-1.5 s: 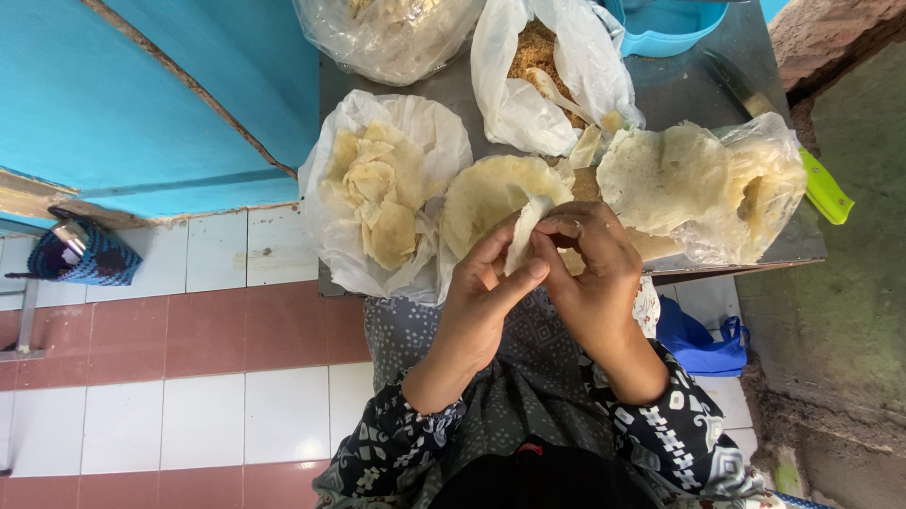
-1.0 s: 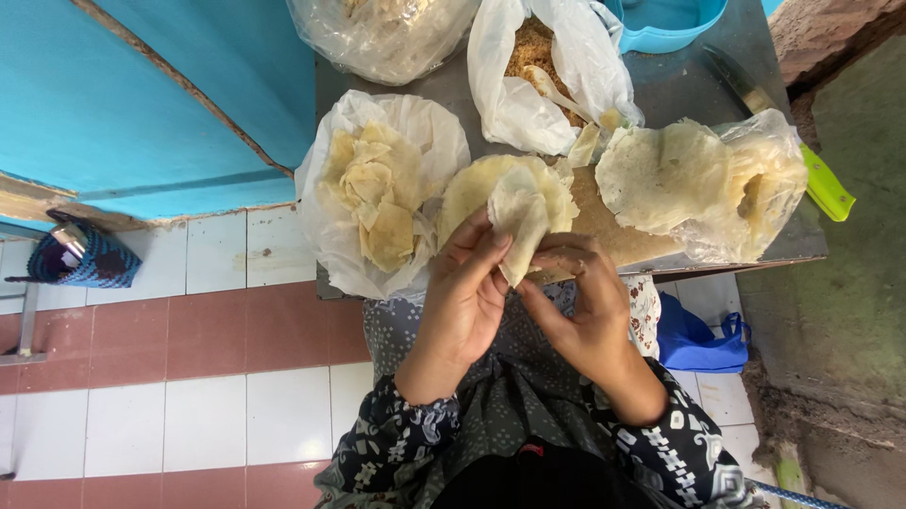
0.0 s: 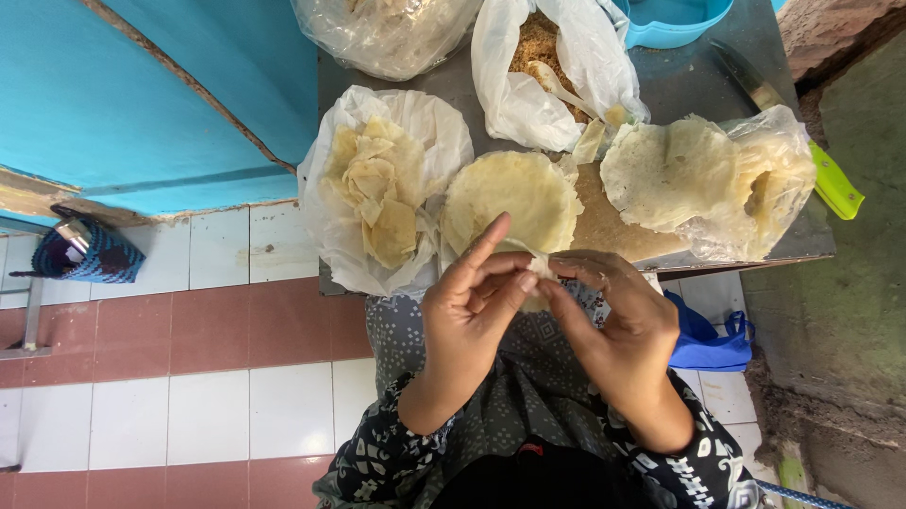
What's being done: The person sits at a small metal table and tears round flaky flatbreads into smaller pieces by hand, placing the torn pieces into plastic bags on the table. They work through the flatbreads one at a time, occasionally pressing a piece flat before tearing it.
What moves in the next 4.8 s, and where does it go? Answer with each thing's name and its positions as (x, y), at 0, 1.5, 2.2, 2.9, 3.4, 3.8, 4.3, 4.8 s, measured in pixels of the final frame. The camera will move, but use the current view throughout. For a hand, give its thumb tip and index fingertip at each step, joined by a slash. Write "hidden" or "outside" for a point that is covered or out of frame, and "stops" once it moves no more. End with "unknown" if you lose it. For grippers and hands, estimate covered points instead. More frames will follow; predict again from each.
round thin pale flatbread: (535, 271) (563, 282) (655, 252) (522, 216) (521, 206) (509, 213) (514, 216) (506, 216)
torn yellowish flatbread sheet: hidden hidden (424, 215) (387, 178) stops
left hand: (526, 281)/(502, 219) (536, 285)/(535, 253) (360, 185)/(368, 173) (501, 211)/(513, 189) (489, 194)/(499, 161) (472, 191)/(475, 178) (473, 194)/(482, 184) (462, 204)/(451, 179)
right hand: (550, 289)/(560, 265) (622, 259)/(617, 249) (746, 229)/(733, 226) (574, 183)/(562, 163) (597, 195)/(600, 175) (554, 193)/(550, 179) (558, 172)/(555, 167) (544, 197)/(548, 174)

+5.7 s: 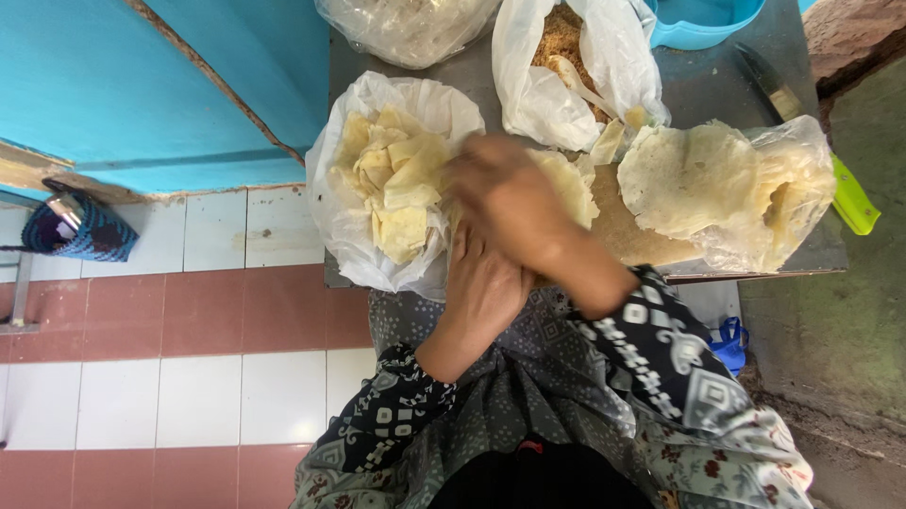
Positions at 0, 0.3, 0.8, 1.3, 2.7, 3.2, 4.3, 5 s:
round thin pale flatbread: (569, 191) (563, 183) (541, 231) (541, 231) (541, 231) (541, 231) (541, 231) hidden
small flatbread scrap: hidden (410, 132) (494, 175) (540, 124) hidden hidden hidden hidden
ragged flatbread with a hole: (687, 178) (687, 178) (687, 178) (687, 178) (637, 152) (602, 144) (398, 163) (372, 182)
round thin speckled flatbread: hidden hidden hidden hidden hidden hidden (643, 142) (513, 205)
left hand: (533, 262)/(521, 221) (526, 250)/(518, 218) (494, 218)/(487, 174) (472, 139)/(487, 120) (629, 187)/(633, 155) (545, 177)/(567, 157) (362, 176)/(368, 142) (343, 181)/(342, 141)
right hand: (466, 203)/(451, 177) (402, 136)/(400, 130) (513, 187)/(512, 162) (592, 130)/(589, 120) (654, 161)/(659, 150) (628, 178)/(629, 163) (632, 187)/(628, 179) (553, 196)/(544, 182)

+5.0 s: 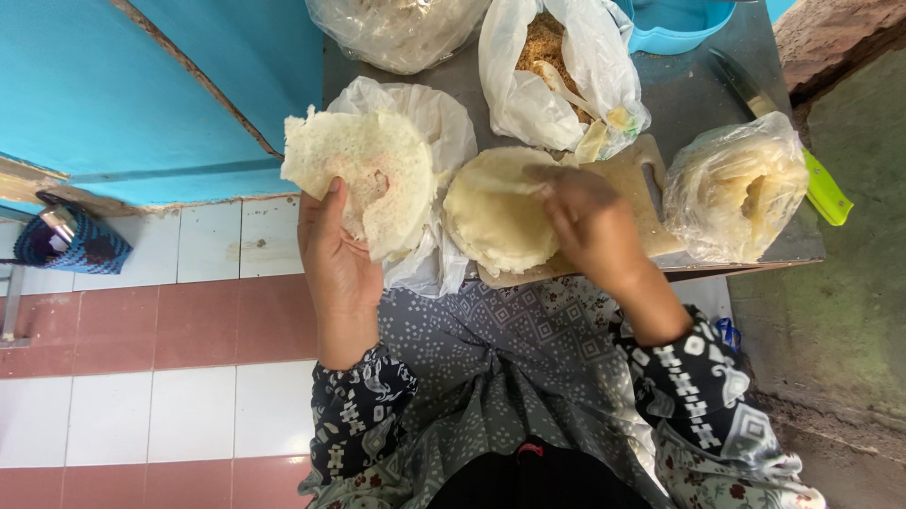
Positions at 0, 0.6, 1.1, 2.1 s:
ragged flatbread with a hole: (362, 175) (357, 192) (463, 204) (508, 199)
round thin speckled flatbread: (503, 205) (501, 209) (543, 217) hidden
left hand: (336, 182)/(335, 145) (334, 192)/(333, 161) (443, 194)/(442, 159) (547, 214)/(538, 173)
right hand: (540, 196)/(531, 183) (531, 190)/(533, 174) (543, 169)/(544, 159) (571, 245)/(541, 209)

